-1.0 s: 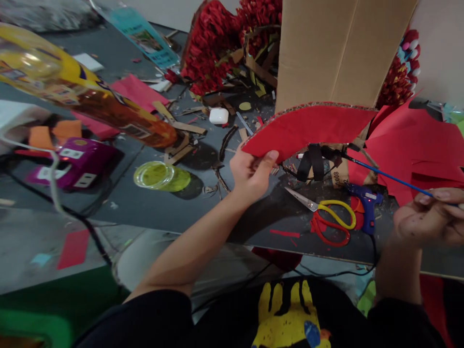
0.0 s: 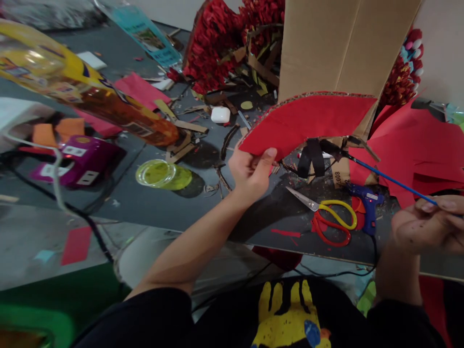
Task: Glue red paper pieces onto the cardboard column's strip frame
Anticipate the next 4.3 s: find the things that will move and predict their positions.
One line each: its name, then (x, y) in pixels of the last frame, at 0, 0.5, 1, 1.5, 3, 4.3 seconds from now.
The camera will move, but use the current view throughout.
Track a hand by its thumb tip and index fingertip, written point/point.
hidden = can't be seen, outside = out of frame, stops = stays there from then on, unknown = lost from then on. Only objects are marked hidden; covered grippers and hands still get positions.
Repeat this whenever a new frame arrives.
curved red paper-covered cardboard piece with strip frame: (307, 126) (308, 128) (306, 121) (304, 115) (297, 109) (302, 117)
right hand: (455, 208)/(456, 204) (437, 207)/(437, 212) (460, 217)/(457, 213) (446, 199)/(451, 206) (452, 205)/(463, 213) (439, 204)/(460, 213)

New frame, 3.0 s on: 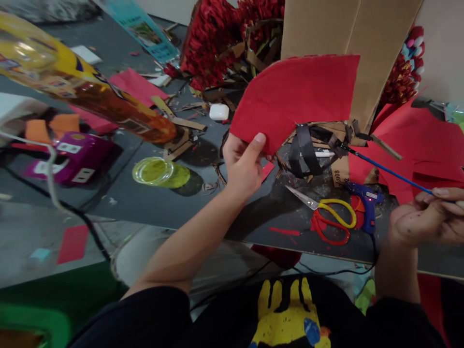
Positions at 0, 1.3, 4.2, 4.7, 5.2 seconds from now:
curved red paper-covered cardboard piece with strip frame: (297, 106) (302, 115) (297, 102) (289, 106) (288, 106)
left hand: (263, 133)/(257, 132) (265, 138)/(264, 140) (266, 126)/(258, 135) (262, 127)/(256, 130) (261, 126)/(261, 131)
right hand: (452, 204)/(463, 212) (439, 203)/(460, 212) unknown

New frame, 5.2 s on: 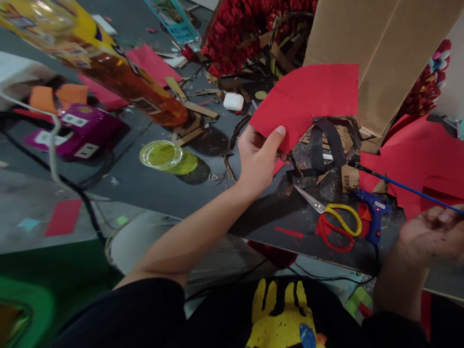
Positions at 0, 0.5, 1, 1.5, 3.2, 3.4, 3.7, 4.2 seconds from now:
curved red paper-covered cardboard piece with strip frame: (310, 106) (302, 89) (311, 105) (308, 106) (305, 107) (307, 106) (313, 122) (313, 122)
thin blue paintbrush: (408, 189) (460, 167) (402, 173) (391, 177) stops
blue hot glue gun: (376, 208) (376, 208) (376, 208) (376, 208) (411, 169) (414, 165) (409, 171) (407, 189)
left hand: (283, 124)/(278, 127) (278, 120)/(270, 120) (289, 126)/(282, 123) (288, 125)/(281, 122) (287, 125)/(278, 117) (282, 126)/(267, 108) (290, 131)/(294, 132) (357, 185)/(356, 176)
right hand: outside outside (424, 181)/(419, 183) (374, 224)/(380, 222) (406, 186)/(409, 185) (406, 184)/(410, 181) (401, 192)/(411, 184) (394, 199)/(409, 197)

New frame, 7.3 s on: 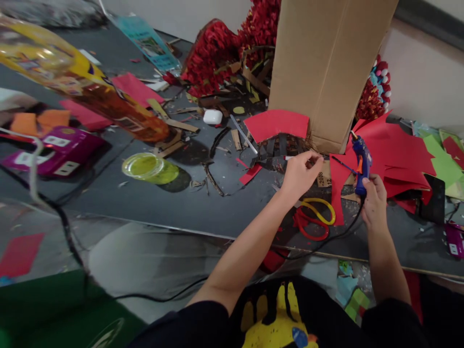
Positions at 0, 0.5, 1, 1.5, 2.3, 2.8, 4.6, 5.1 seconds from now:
blue hot glue gun: (362, 162) (355, 163) (391, 160) (388, 160) (387, 159) (389, 156) (377, 162) (371, 159)
scissors with red and yellow handles: (308, 212) (308, 212) (308, 212) (308, 212) (308, 212) (305, 210) (310, 196) (316, 185)
left hand: (322, 159)/(323, 165) (320, 167)/(321, 171) (333, 177)/(329, 182) (351, 196)/(346, 196) (306, 224)/(308, 223) (297, 216)/(298, 212) (313, 210)/(304, 190) (323, 201)/(308, 183)
right hand: (364, 177)/(363, 180) (360, 179)/(354, 182) (384, 174)/(376, 178) (378, 175)/(373, 179) (379, 174)/(376, 177) (379, 173)/(377, 177) (364, 180)/(367, 181) (357, 183)/(364, 183)

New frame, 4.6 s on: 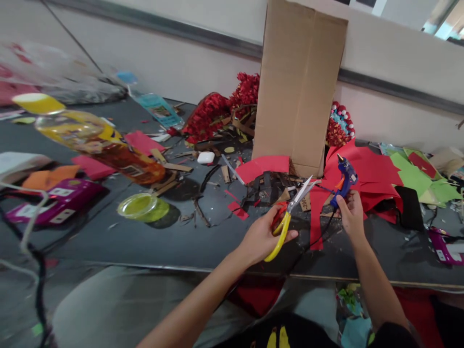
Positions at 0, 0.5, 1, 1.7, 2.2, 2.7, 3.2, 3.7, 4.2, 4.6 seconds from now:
blue hot glue gun: (347, 177) (340, 175) (339, 177) (340, 177) (340, 176) (340, 176) (350, 173) (352, 179) (351, 185) (337, 189)
scissors with red and yellow handles: (288, 215) (290, 203) (292, 205) (292, 203) (289, 202) (284, 200) (268, 206) (225, 213) (228, 229) (225, 245)
left hand: (296, 229)/(287, 211) (303, 219)/(291, 204) (306, 216)/(294, 205) (301, 210)/(295, 207) (302, 209)/(295, 210) (298, 206)/(289, 212) (280, 211)/(266, 199) (225, 218)/(219, 206) (236, 235)/(229, 223) (243, 246)/(236, 232)
right hand: (338, 194)/(343, 195) (333, 198)/(341, 197) (333, 198)/(341, 198) (333, 199)/(340, 197) (333, 198)/(341, 198) (333, 198)/(341, 197) (351, 189)/(360, 187) (356, 189)/(363, 189) (357, 188)/(360, 187) (287, 220)/(289, 209)

